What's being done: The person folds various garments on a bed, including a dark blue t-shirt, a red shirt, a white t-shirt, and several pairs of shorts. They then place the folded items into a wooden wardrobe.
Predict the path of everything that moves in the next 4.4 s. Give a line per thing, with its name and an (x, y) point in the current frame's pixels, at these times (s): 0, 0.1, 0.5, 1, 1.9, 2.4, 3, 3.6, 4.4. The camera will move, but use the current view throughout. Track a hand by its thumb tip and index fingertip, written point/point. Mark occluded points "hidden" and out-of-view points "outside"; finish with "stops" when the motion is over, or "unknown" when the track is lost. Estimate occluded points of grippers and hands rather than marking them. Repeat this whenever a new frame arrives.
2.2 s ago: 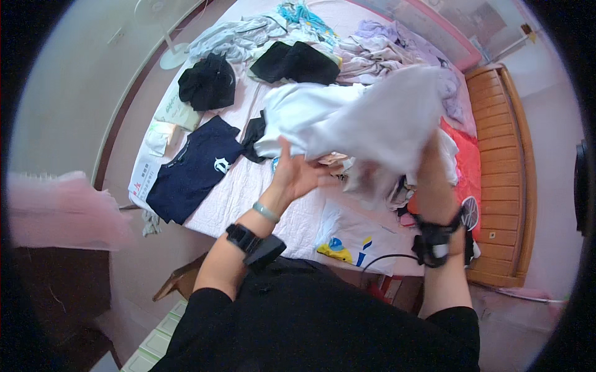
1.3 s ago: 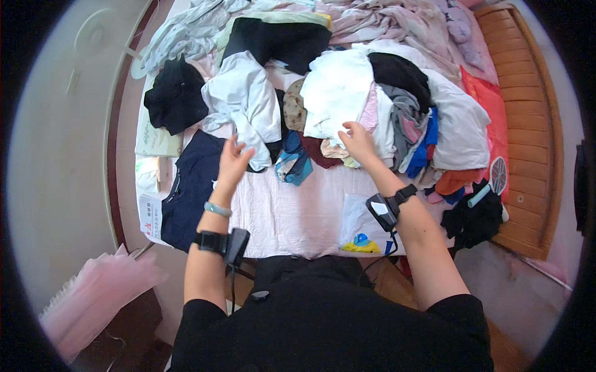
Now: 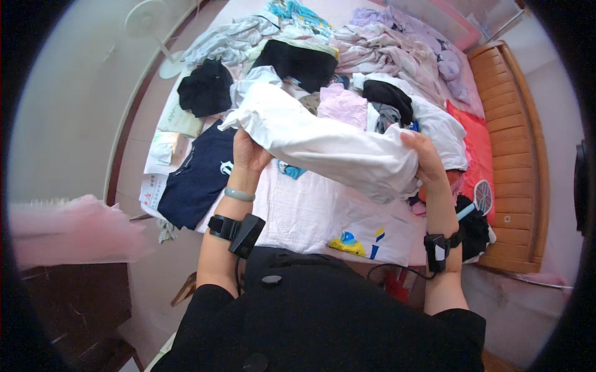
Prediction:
white t-shirt: (326, 144) (311, 144) (305, 127) (283, 87) (283, 215) (285, 213) (280, 203) (241, 124) (290, 241)
left hand: (246, 113)/(265, 103) (231, 117)/(248, 105) (203, 150)/(211, 142) (125, 78)/(136, 83) (256, 265)/(253, 264) (241, 188)/(236, 178) (193, 200)/(192, 199) (112, 112)/(122, 107) (281, 297)/(284, 292)
right hand: (403, 140)/(391, 136) (396, 133)/(387, 131) (423, 74)/(410, 65) outside (340, 248)/(340, 244) (293, 161)/(296, 151) (339, 142)/(345, 144) (360, 18)/(350, 20) (358, 264)/(355, 260)

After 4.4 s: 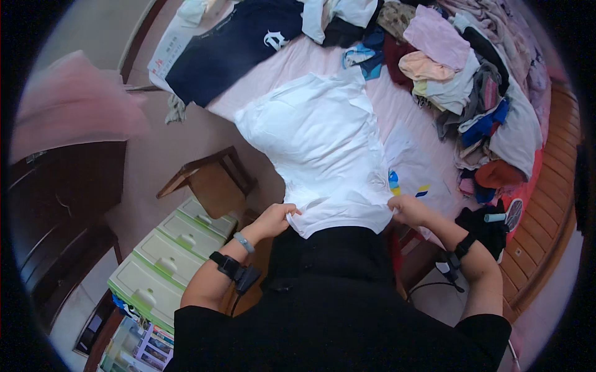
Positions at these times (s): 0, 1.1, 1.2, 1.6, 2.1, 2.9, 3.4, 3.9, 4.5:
white t-shirt: (324, 153) (312, 125) (313, 128) (312, 131) (311, 127) (323, 160) (311, 127) (324, 139) (415, 183)
left hand: (289, 222)/(295, 217) (295, 162)/(294, 159) (292, 174)/(289, 169) (291, 175)/(275, 165) (279, 154)/(278, 154) (295, 214)/(299, 217) (260, 142)/(257, 143) (263, 162)/(257, 152) (390, 151)/(382, 144)
right hand: (394, 216)/(393, 209) (377, 135)/(382, 135) (381, 137)/(386, 136) (373, 124)/(382, 120) (370, 106)/(377, 104) (391, 179)/(394, 172) (356, 101)/(376, 93) (357, 142)/(364, 134) (441, 211)/(440, 213)

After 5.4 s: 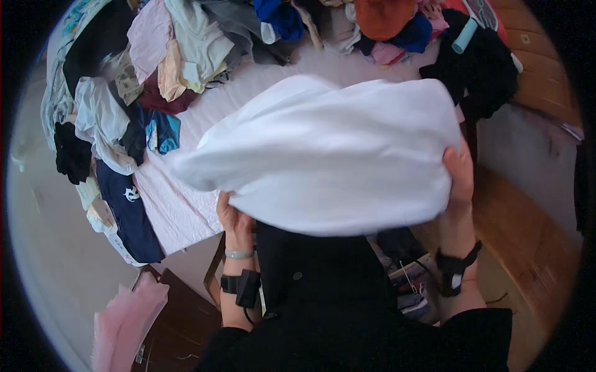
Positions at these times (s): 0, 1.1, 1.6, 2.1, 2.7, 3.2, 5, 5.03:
white t-shirt: (331, 156) (310, 136) (265, 165) (265, 165) (265, 165) (265, 165) hidden hidden
light pink garment: (149, 37) (149, 37) (149, 37) (121, 39) hidden (167, 151) (189, 112) (189, 112)
peach lace camisole: (170, 73) (170, 73) (170, 73) (170, 73) (170, 73) (170, 73) (141, 104) (141, 104)
left hand: (229, 185)/(239, 171) (290, 162)/(275, 136) (199, 215)/(180, 208) (186, 219)/(173, 210) (138, 177)/(154, 150) (156, 210)/(158, 184) (137, 136)/(138, 123) (139, 136)/(137, 122)
right hand: (437, 154)/(423, 124) (352, 104)/(362, 79) (171, 51)/(165, 26) (137, 10)/(141, 4) unknown

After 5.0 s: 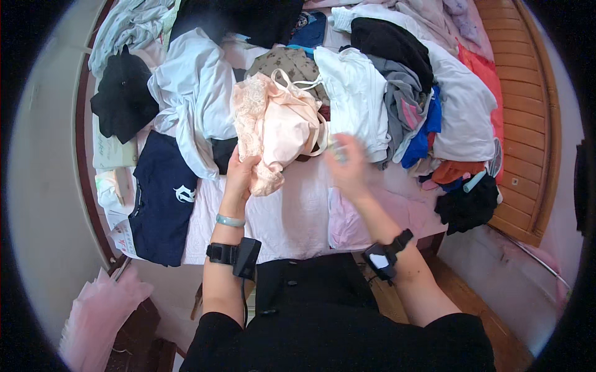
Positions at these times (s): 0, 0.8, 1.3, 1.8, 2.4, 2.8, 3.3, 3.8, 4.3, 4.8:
peach lace camisole: (275, 128) (255, 118) (253, 73) hidden hidden hidden (173, 162) stops
white and pale yellow strappy tops: (354, 100) (220, 140) (214, 106) (137, 166) (145, 150) (149, 142) (155, 133) stops
brown patterned garment: (284, 67) (284, 67) (302, 88) (183, 131) hidden (100, 163) (164, 86) stops
maroon garment: (299, 142) (299, 142) (296, 140) (245, 132) (65, 172) (145, 216) (200, 156) stops
blue shirt with patterned sleeves: (268, 159) (268, 159) (268, 159) (268, 159) (268, 159) (273, 109) (320, 216) (313, 213) (264, 268) (243, 345)
left hand: (257, 156)/(252, 137) (210, 157)/(208, 145) (225, 135)/(215, 127) (158, 183)/(159, 170) unknown
right hand: (328, 154)/(336, 139) (262, 207)/(256, 184) (307, 121)/(310, 119) (231, 210)/(226, 187) (288, 132)/(293, 118) (277, 119)/(279, 108) (397, 260)/(373, 258) (370, 242)/(376, 201) (283, 269)/(281, 253) (267, 330)/(255, 324)

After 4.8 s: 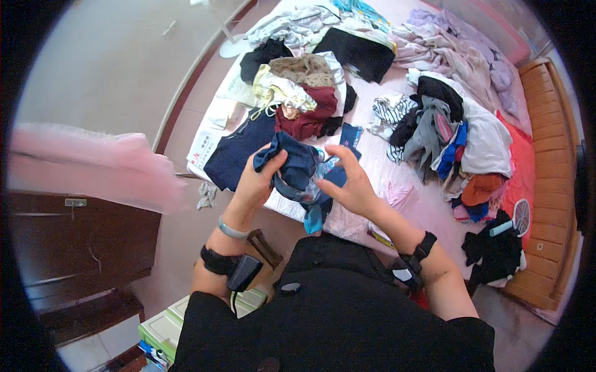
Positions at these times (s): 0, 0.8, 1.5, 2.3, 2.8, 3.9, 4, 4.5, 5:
blue shirt with patterned sleeves: (303, 172) (258, 98) (282, 87) (273, 102) (324, 169) (316, 159) (315, 158) (332, 179) (332, 181)
left hand: (285, 152)/(289, 150) (98, 69)/(115, 62) (175, 64)/(183, 77) (178, 130)/(188, 141) (296, 237)/(293, 239) (263, 159)/(263, 154) (323, 186)/(322, 175) (291, 230)/(282, 222) (292, 249)/(289, 242)
right hand: (323, 181)/(328, 151) outside outside/(386, 11) (433, 47)/(449, 61) (377, 224)/(384, 224) (396, 141)/(397, 140) (396, 137)/(396, 139) (368, 185)/(367, 170) (398, 177)/(398, 173)

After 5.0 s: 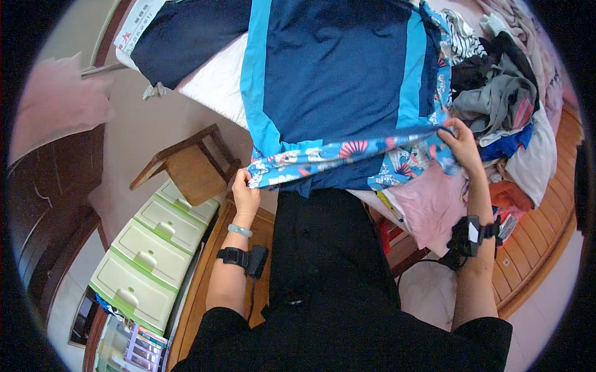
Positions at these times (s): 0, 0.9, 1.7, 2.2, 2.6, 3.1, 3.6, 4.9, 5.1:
blue shirt with patterned sleeves: (340, 93) (332, 93) (321, 98) (318, 90) (307, 105) (307, 53) (301, 76) (244, 119) (234, 213)
left hand: (252, 179)/(250, 168) (273, 189)/(271, 178) (247, 184)/(246, 171) (225, 190)/(233, 183) (193, 192)/(200, 199) (237, 101)/(218, 61) (206, 121)/(212, 119) (176, 170)/(183, 153) (225, 272)/(216, 253)
right hand: (440, 131)/(441, 125) (489, 64)/(490, 57) (386, 179)/(382, 166) (393, 198)/(396, 192) (382, 211)/(383, 202) (387, 100)/(408, 69) (392, 142)/(383, 133) (323, 60)/(314, 62) (228, 179)/(229, 160)

